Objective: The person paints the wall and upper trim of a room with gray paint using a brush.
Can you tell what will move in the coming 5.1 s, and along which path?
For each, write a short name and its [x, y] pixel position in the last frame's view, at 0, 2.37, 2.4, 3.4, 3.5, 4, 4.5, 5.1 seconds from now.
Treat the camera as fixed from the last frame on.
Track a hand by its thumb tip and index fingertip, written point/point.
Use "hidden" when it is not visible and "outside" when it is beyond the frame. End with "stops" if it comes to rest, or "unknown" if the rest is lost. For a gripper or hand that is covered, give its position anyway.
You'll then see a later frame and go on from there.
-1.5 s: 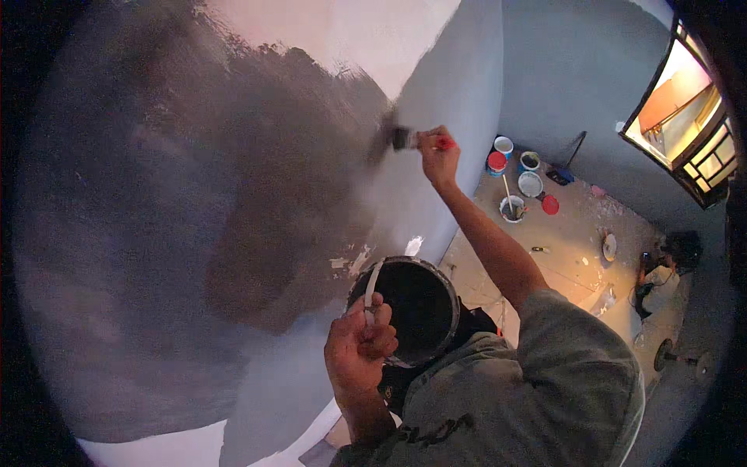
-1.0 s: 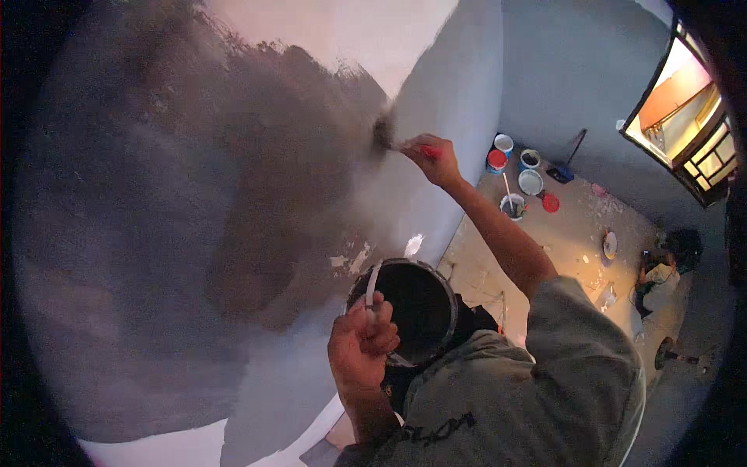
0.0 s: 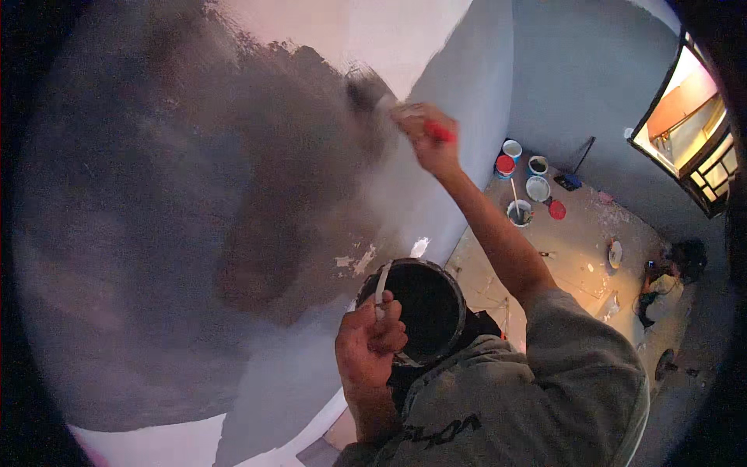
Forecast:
red-handled paintbrush: [397, 111] [369, 382] [369, 386] [354, 369] [364, 364] [375, 355] [385, 346] [409, 339]
red and blue Nippon Paint bucket: [411, 312] [328, 427] [329, 428] [319, 421] [320, 420] [334, 389] [351, 377] [375, 362]
left hand: [353, 307]/[384, 297] [306, 396]/[317, 390] [306, 397]/[317, 390] [301, 393]/[312, 388] [306, 394]/[317, 391] [339, 392]/[346, 386] [331, 389]/[346, 379] [334, 366]/[350, 357]
right hand: [405, 121]/[405, 120] [368, 383]/[362, 379] [369, 386]/[363, 381] [359, 379]/[355, 373] [369, 369]/[359, 363] [394, 379]/[394, 373] [381, 351]/[383, 346] [415, 344]/[412, 340]

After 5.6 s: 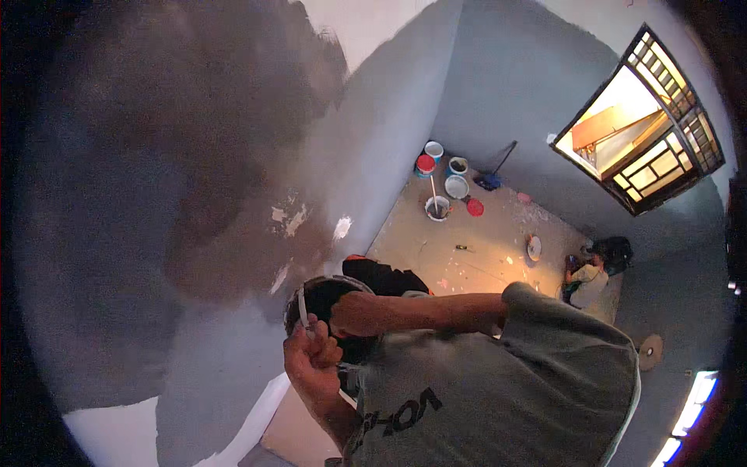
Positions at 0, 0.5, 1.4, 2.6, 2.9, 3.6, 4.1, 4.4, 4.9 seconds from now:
red-handled paintbrush: hidden hidden [406, 272] [440, 263] [442, 261] [438, 263] [434, 272] stops
red and blue Nippon Paint bucket: [329, 318] [322, 314] [362, 300] [410, 274] [411, 273] [407, 277] stops
left hand: [293, 328]/[312, 319] [295, 319]/[311, 312] [303, 294]/[325, 286] [367, 259]/[386, 257] [362, 257]/[384, 255] stops
right hand: [345, 330]/[344, 328] [350, 324]/[350, 319] [403, 280]/[404, 276] [441, 275]/[440, 267] [446, 271]/[445, 264] [440, 271]/[439, 263] [443, 281]/[441, 272] [445, 280]/[444, 272] [439, 287]/[439, 279]

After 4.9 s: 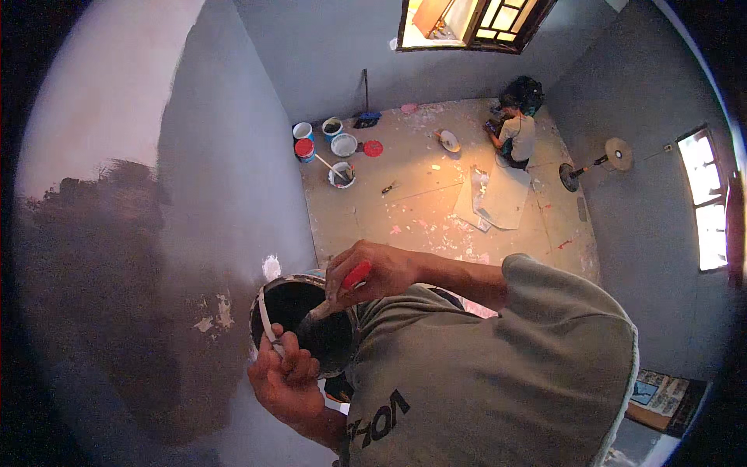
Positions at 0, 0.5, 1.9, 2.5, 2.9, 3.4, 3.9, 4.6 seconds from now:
red-handled paintbrush: [331, 302] [339, 295] [152, 259] [62, 262] [42, 250] hidden hidden hidden
red and blue Nippon Paint bucket: [305, 327] [301, 328] [281, 446] [301, 466] [275, 460] [276, 466] outside hidden
left hand: [257, 354]/[274, 327] [262, 354]/[279, 329] outside/[261, 462] outside outside outside outside unknown
right hand: [345, 308]/[339, 300] [351, 299]/[343, 292] [155, 242]/[156, 243] [65, 239]/[65, 234] [41, 228]/[42, 223] unknown

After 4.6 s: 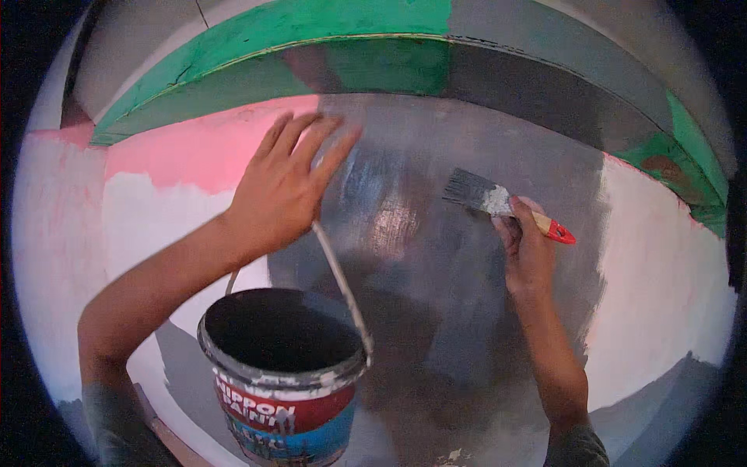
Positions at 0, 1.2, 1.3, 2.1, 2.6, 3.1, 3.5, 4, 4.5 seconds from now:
red-handled paintbrush: [502, 203] [445, 134] [439, 134] [428, 128] [420, 133] [448, 112] [438, 106] [454, 99] [490, 138]
red and blue Nippon Paint bucket: [286, 379] [307, 296] [312, 296] [309, 290] [320, 303] [310, 295] stops
left hand: [317, 174]/[353, 132] [345, 81]/[369, 23] [343, 83]/[367, 23] [346, 85]/[372, 24] [349, 91]/[370, 27] [338, 77]/[381, 22] stops
right hand: [519, 203]/[518, 200] [453, 149]/[443, 139] [449, 149]/[440, 140] [438, 146]/[429, 139] [432, 144]/[426, 139] [458, 128]/[450, 121] [446, 136]/[437, 128] [465, 123]/[457, 114] [481, 154]/[480, 146]

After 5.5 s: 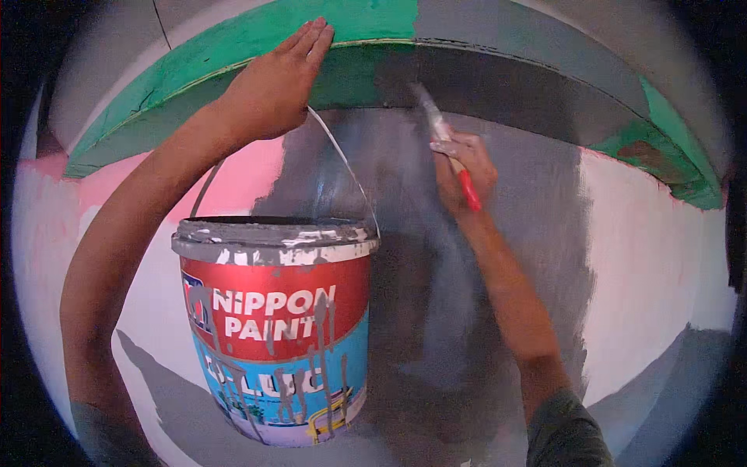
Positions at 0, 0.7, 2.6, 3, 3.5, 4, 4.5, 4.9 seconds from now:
red-handled paintbrush: [442, 138] [446, 133] outside outside outside outside outside outside
red and blue Nippon Paint bucket: [278, 327] [267, 333] outside outside outside outside outside outside
left hand: [286, 81]/[330, 24] [286, 82]/[332, 22] [443, 436]/[447, 421] outside outside outside stops
right hand: [437, 149]/[438, 141] [443, 139]/[445, 135] outside outside unknown

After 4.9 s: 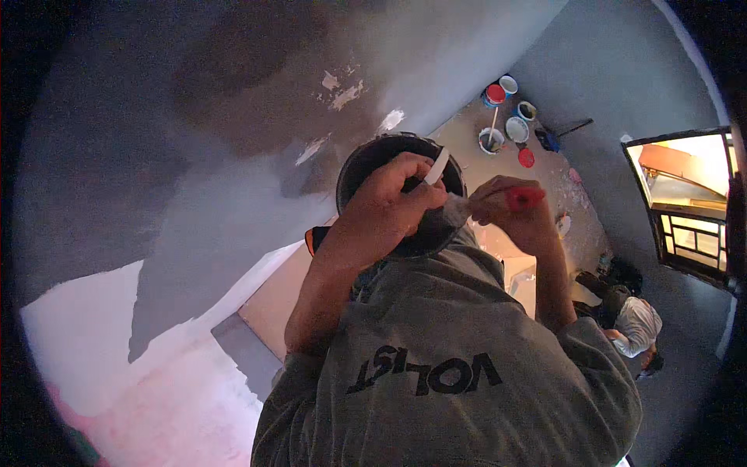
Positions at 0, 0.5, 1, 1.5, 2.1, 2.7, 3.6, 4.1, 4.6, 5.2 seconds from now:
red-handled paintbrush: [469, 208] [490, 189] [482, 186] [492, 158] [469, 100] hidden hidden hidden hidden hidden
red and blue Nippon Paint bucket: [400, 196] [399, 190] [380, 184] [360, 210] [164, 365] [239, 406] [140, 300] [143, 295] [147, 298] [147, 288]
left hand: [441, 191]/[443, 181] [416, 172]/[428, 172] [406, 182]/[412, 186] [339, 226]/[325, 233] [45, 293]/[76, 360] unknown
right hand: [475, 209]/[476, 198] [520, 180]/[506, 175] [508, 176]/[500, 171] [523, 156]/[509, 151] [503, 89]/[484, 91] unknown

